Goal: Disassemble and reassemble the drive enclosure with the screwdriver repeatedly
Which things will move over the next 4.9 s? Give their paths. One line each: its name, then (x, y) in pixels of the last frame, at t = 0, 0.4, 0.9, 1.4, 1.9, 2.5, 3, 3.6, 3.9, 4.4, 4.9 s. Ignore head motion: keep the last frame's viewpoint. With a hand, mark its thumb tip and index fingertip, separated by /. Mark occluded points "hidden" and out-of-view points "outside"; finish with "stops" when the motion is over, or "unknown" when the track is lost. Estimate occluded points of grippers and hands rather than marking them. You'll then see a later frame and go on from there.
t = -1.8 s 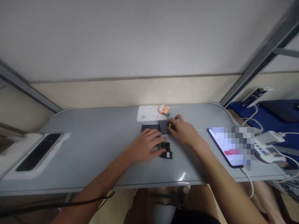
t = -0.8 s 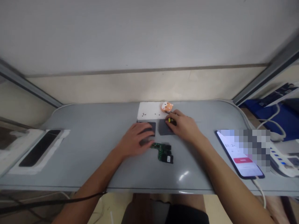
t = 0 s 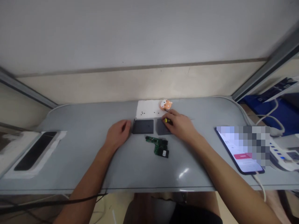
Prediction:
black and yellow screwdriver: (168, 121) (169, 120) (168, 119) (170, 120) (170, 120) (170, 120) (170, 120) (169, 119) (170, 120) (164, 148) (166, 143)
green circuit board: (159, 146) (159, 146) (159, 146) (159, 146) (159, 146) (158, 147) (158, 147) (158, 146) (158, 146) (156, 144) (154, 135)
left hand: (130, 121)/(128, 130) (136, 125)/(130, 133) (136, 124)/(132, 133) (135, 125)/(130, 133) (135, 123)/(133, 128) (152, 142)/(153, 140) (147, 136)/(149, 138) (144, 130)/(146, 132) (133, 122)/(133, 118) (135, 122)/(138, 117) (136, 123)/(140, 119)
right hand: (166, 121)/(164, 121) (167, 120)/(164, 121) (164, 119)/(162, 119) (166, 119)/(165, 120) (167, 120)/(164, 120) (167, 120)/(164, 120) (167, 120)/(165, 120) (166, 119)/(164, 119) (167, 118)/(164, 117) (157, 152)/(157, 144) (156, 146)/(156, 135)

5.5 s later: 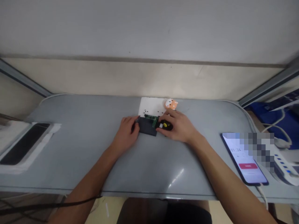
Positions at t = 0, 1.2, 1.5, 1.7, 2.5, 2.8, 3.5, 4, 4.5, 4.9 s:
black and yellow screwdriver: (167, 125) (163, 128) (192, 117) (185, 118) (178, 112) (178, 111) (177, 114) (171, 118) stops
green circuit board: (156, 122) (152, 127) (156, 130) stops
dark enclosure base tray: (148, 126) (147, 128) (153, 130) stops
left hand: (137, 123)/(141, 118) (135, 124)/(140, 118) (153, 135)/(157, 123) (156, 134)/(157, 119) (155, 135)/(158, 125) (156, 134)/(158, 125) (149, 127)/(150, 124) (147, 126)/(148, 125) stops
right hand: (158, 128)/(159, 121) (154, 138)/(155, 124) (206, 108)/(189, 115) (202, 103)/(184, 110) (186, 100)/(176, 110) (195, 99)/(180, 108) (192, 98)/(179, 110) (183, 101)/(174, 114) (184, 102)/(173, 115) (181, 105)/(175, 112)

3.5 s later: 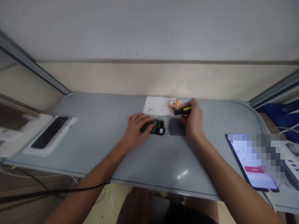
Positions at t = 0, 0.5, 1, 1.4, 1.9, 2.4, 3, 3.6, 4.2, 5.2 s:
black and yellow screwdriver: (179, 112) (173, 116) (172, 116) (171, 115) (174, 115) (173, 119) (172, 119) (173, 122) (168, 109) (167, 109)
left hand: (152, 124)/(154, 121) (151, 123)/(151, 122) (151, 124)/(151, 123) (151, 124)/(151, 123) (158, 134)/(154, 114) (157, 134)/(160, 122) (158, 135)/(160, 124) (159, 135)/(160, 125) stops
right hand: (194, 96)/(182, 108) (186, 100)/(177, 112) (186, 100)/(176, 113) (181, 102)/(177, 110) (184, 102)/(180, 110) (175, 107)/(175, 113) (174, 110)/(175, 115) (167, 115)/(171, 119) (161, 101)/(168, 110) (173, 95)/(167, 102)

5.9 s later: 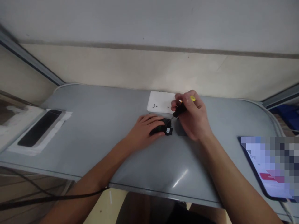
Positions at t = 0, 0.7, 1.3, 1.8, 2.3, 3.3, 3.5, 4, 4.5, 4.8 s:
black and yellow screwdriver: (180, 110) (183, 109) (181, 110) (183, 111) (184, 111) (187, 113) (182, 113) (187, 110) (188, 108) (193, 112)
left hand: (164, 133)/(165, 126) (163, 132)/(164, 117) (165, 136)/(165, 125) (158, 135)/(157, 118) (153, 137)/(154, 115) (154, 138)/(154, 116) (155, 137)/(155, 115) (158, 137)/(157, 117) stops
right hand: (185, 92)/(186, 102) (195, 88)/(180, 97) (196, 85)/(177, 92) (201, 86)/(179, 94) (204, 84)/(188, 100) (195, 90)/(190, 103) (196, 90)/(184, 101) (204, 86)/(186, 96) (207, 80)/(183, 92) (193, 93)/(190, 103)

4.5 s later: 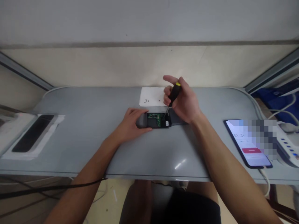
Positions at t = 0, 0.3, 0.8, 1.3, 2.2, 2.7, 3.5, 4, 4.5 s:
right hand: (183, 69)/(168, 84) (172, 81)/(175, 92) (178, 77)/(177, 91) (172, 81)/(179, 93) (177, 77)/(170, 88) (178, 77)/(169, 84) (179, 76)/(178, 88) (184, 72)/(179, 89) (177, 81)/(175, 88)

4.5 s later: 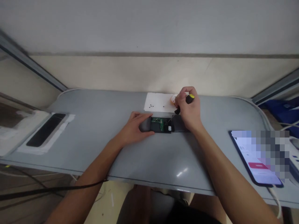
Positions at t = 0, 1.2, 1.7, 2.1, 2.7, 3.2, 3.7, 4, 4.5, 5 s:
black and yellow screwdriver: (181, 108) (179, 109) (176, 107) (177, 104) (182, 97) (181, 96) (168, 103) stops
left hand: (153, 133)/(153, 115) (161, 131)/(165, 125) (162, 130)/(165, 126) (161, 130)/(165, 125) (143, 115)/(148, 115) (143, 116)/(147, 116) (148, 119)/(149, 117) stops
right hand: (183, 90)/(181, 96) (178, 90)/(181, 101) (176, 92)/(179, 97) (178, 91)/(178, 99) (190, 87)/(188, 94) (190, 86)/(188, 95) (176, 89)/(172, 98) stops

